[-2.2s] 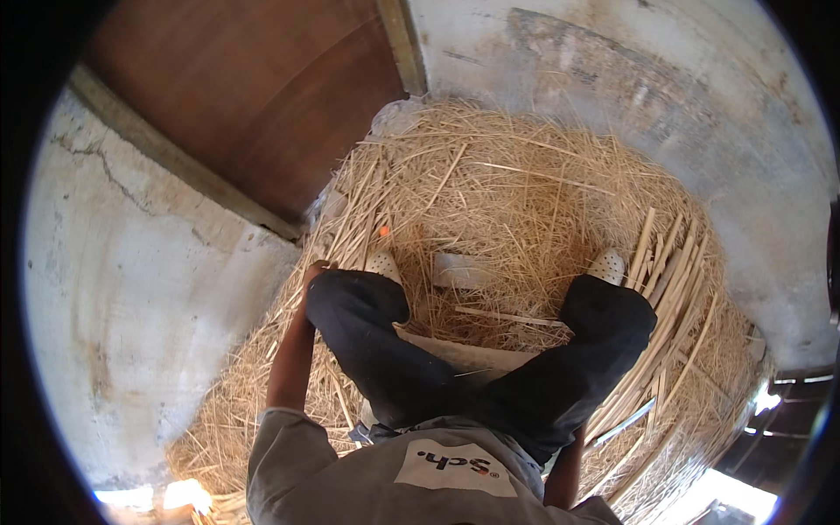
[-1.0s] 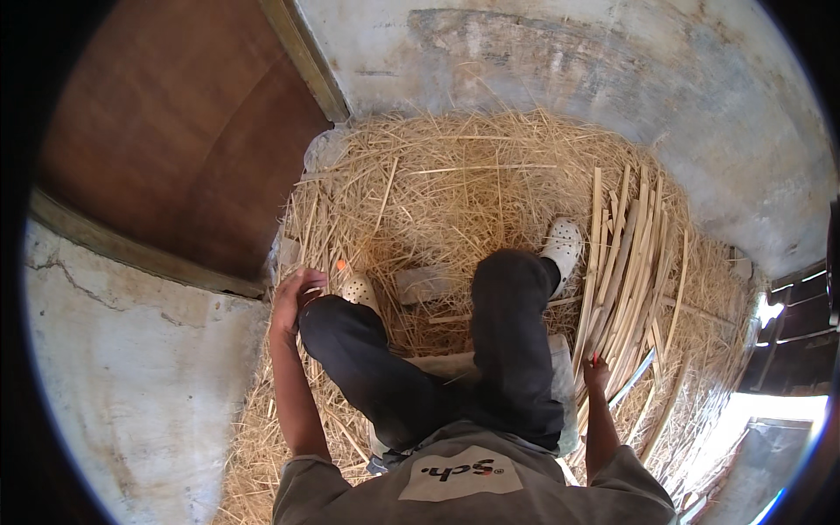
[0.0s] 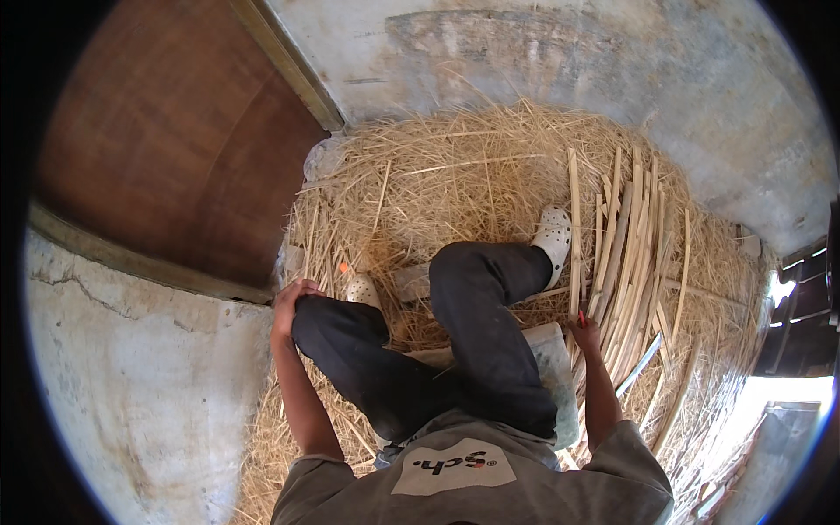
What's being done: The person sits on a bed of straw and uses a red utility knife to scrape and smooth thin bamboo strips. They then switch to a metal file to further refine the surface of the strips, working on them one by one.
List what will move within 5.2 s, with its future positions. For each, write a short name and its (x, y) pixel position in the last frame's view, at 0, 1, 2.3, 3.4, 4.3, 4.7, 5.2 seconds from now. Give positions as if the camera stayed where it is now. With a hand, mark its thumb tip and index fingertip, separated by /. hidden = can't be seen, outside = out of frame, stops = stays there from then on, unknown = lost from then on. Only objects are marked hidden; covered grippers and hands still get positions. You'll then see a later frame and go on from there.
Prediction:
red utility knife: (580, 318) (602, 303) (431, 294) (585, 395) stops
machete with wooden handle: (638, 367) (638, 367) (638, 367) (638, 367) (638, 367) (637, 376) (627, 404)
long bamboo strip with a node: hidden (634, 240) (447, 258) (343, 113) (374, 159) (370, 193) (333, 203)
flat pale bamboo strip: (575, 249) (540, 230) stops
left hand: (299, 277)/(314, 287) (299, 274)/(316, 285) (431, 327)/(438, 298) (350, 101)/(351, 92) (382, 161)/(372, 153) (385, 205)/(375, 195) (351, 197)/(310, 174)
right hand: (571, 321)/(582, 324) (598, 306)/(605, 310) (475, 252)/(461, 234) (600, 385)/(607, 388) (597, 399)/(596, 405) (604, 399)/(604, 405) (616, 394)/(617, 389)

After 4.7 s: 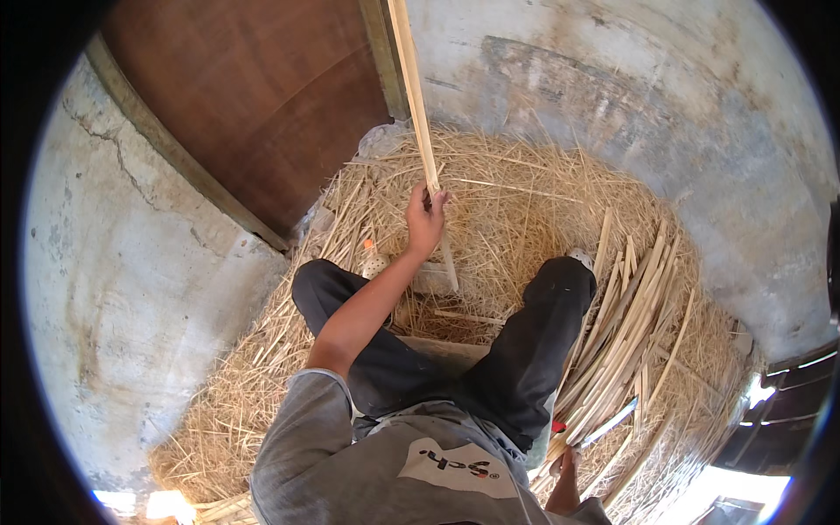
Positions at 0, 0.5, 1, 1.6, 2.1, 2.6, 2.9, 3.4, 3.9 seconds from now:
machete with wooden handle: (606, 425) (604, 430) (469, 236) (407, 228) (418, 245) (441, 236) (463, 215) (500, 181) (466, 227)
long bamboo strip with a node: (430, 177) (407, 168) (398, 117) (380, 133) (381, 136) (401, 134) (414, 134) (411, 140) (417, 125)
left hand: (440, 192)/(434, 181) (427, 169)/(395, 137) outside outside outside outside outside outside outside
right hand: (566, 444)/(564, 450) (588, 429)/(588, 427) (452, 333)/(460, 324) (399, 312)/(407, 314) (416, 319)/(422, 320) (437, 326)/(442, 322) (435, 316)/(441, 313) (449, 306)/(461, 307) (448, 327)/(455, 321)

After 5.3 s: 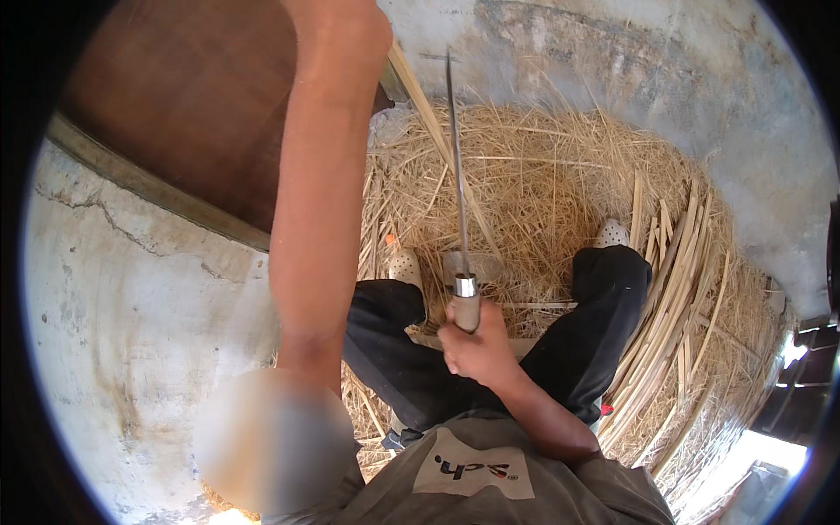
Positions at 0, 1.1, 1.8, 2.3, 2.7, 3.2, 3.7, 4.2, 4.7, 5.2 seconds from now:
machete with wooden handle: (459, 203) (466, 224) (482, 249) (508, 263) (531, 241) (551, 225) (587, 244) (463, 253) (443, 237) (453, 221)
long bamboo strip with a node: (429, 118) (435, 139) (409, 122) (385, 88) (401, 132) (355, 40) (281, 134) (375, 167) (367, 160) (365, 124)
left hand: outside outside outside outside (445, 161)/(449, 171) outside/(387, 29) (351, 141)/(322, 128) (420, 215)/(420, 204) (408, 200)/(412, 189) (369, 134)/(365, 136)
right hand: (447, 326)/(454, 319) (450, 322)/(456, 313) (478, 310)/(481, 313) (506, 301)/(508, 298) (516, 290)/(519, 289) (524, 284)/(529, 282) (535, 296)/(542, 294) (459, 330)/(465, 322) (449, 313)/(459, 299) (460, 312)/(470, 293)

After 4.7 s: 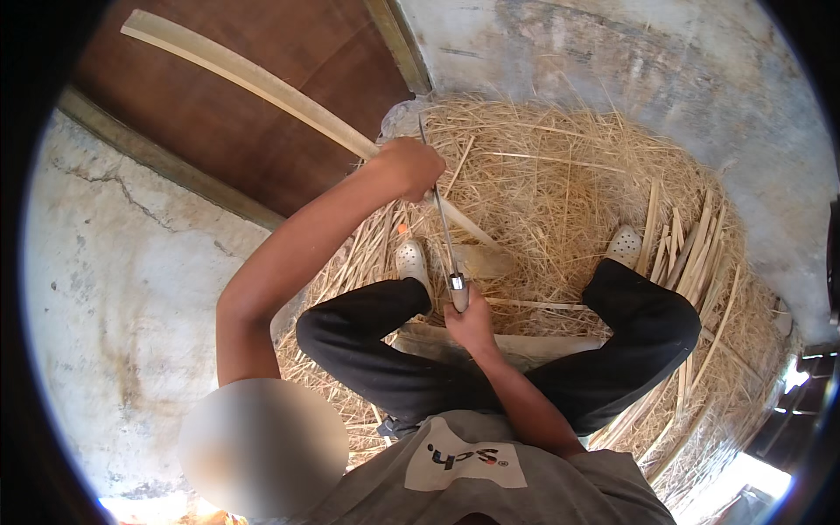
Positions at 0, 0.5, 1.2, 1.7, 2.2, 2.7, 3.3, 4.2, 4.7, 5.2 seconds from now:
machete with wooden handle: (445, 230) (456, 214) (445, 204) (482, 230) (461, 228) (488, 259) (477, 249) (512, 280) (519, 284) (519, 267)
long bamboo strip with a node: (371, 152) (368, 117) (403, 118) (414, 107) (380, 115) (369, 113) (363, 114) (368, 115) (357, 119) (349, 123)
left hand: (411, 192)/(415, 181) (371, 126)/(367, 129) (386, 92)/(389, 94) (409, 76)/(413, 80) (360, 93)/(368, 92) (341, 89)/(349, 82) (336, 92)/(344, 88) (338, 94)/(347, 87) (323, 102)/(331, 92) (325, 115)/(325, 97)
right hand: (448, 304)/(458, 291) (458, 303)/(470, 285) (453, 287)/(465, 271) (476, 283)/(485, 271) (468, 291)/(476, 276) (485, 300)/(490, 288) (497, 311)/(501, 301) (512, 312)/(516, 307) (519, 311)/(524, 305) (523, 307)/(526, 310)

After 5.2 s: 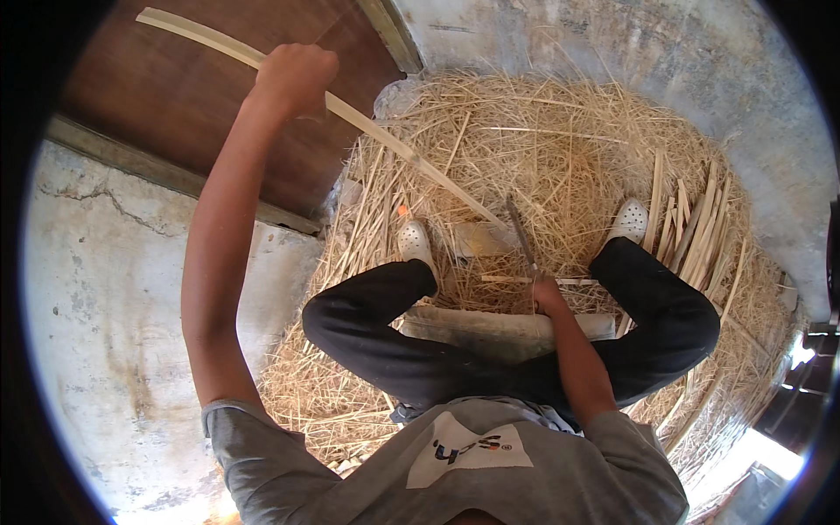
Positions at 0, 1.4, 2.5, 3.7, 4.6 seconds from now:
machete with wooden handle: (525, 244) (456, 182) (502, 154) (457, 173) (468, 181)
long bamboo strip with a node: (340, 108) (383, 95) (444, 96) (405, 91) (415, 99)
left hand: (314, 101)/(312, 83) (379, 110)/(381, 77) (435, 90)/(435, 55) (390, 98)/(396, 68) (398, 101)/(405, 77)
right hand: (530, 285)/(533, 288) (459, 273)/(468, 255) (497, 255)/(503, 239) (467, 263)/(474, 253) (463, 252)/(471, 239)

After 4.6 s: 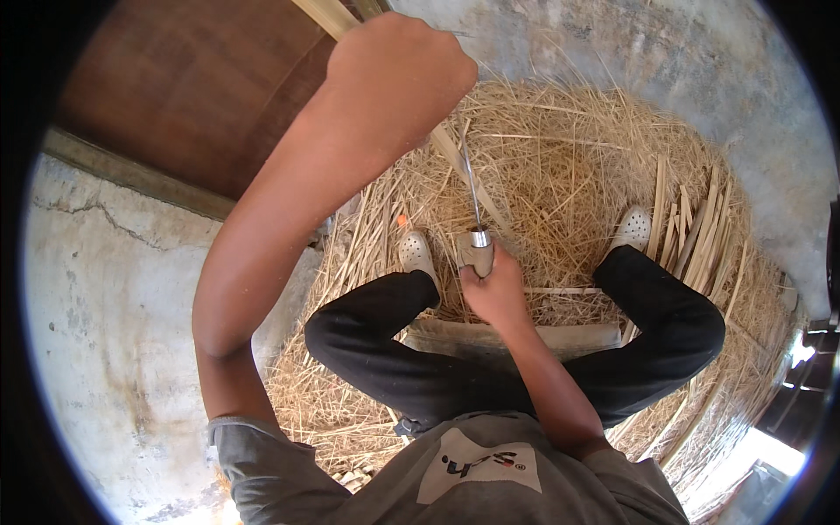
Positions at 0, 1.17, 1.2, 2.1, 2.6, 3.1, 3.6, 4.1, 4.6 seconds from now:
machete with wooden handle: (472, 194) (439, 169) (440, 171) (484, 232) (468, 217) (450, 207) (455, 221) (476, 233) (492, 246)
long bamboo strip with a node: (420, 112) (402, 115) (401, 116) (396, 125) (389, 107) (369, 110) (341, 123) (329, 124) (355, 119)
left hand: (402, 113)/(409, 88) (401, 128)/(392, 105) (400, 130)/(392, 106) (400, 145)/(397, 122) (396, 129)/(391, 100) (378, 133)/(370, 101) (367, 149)/(342, 120) (346, 147)/(321, 118) (366, 142)/(341, 113)
right hand: (468, 269)/(476, 255) (438, 273)/(449, 247) (442, 275)/(452, 249) (484, 308)/(490, 289) (472, 286)/(475, 267) (467, 282)/(472, 264) (473, 283)/(476, 275) (484, 286)/(489, 274) (497, 288)/(500, 278)

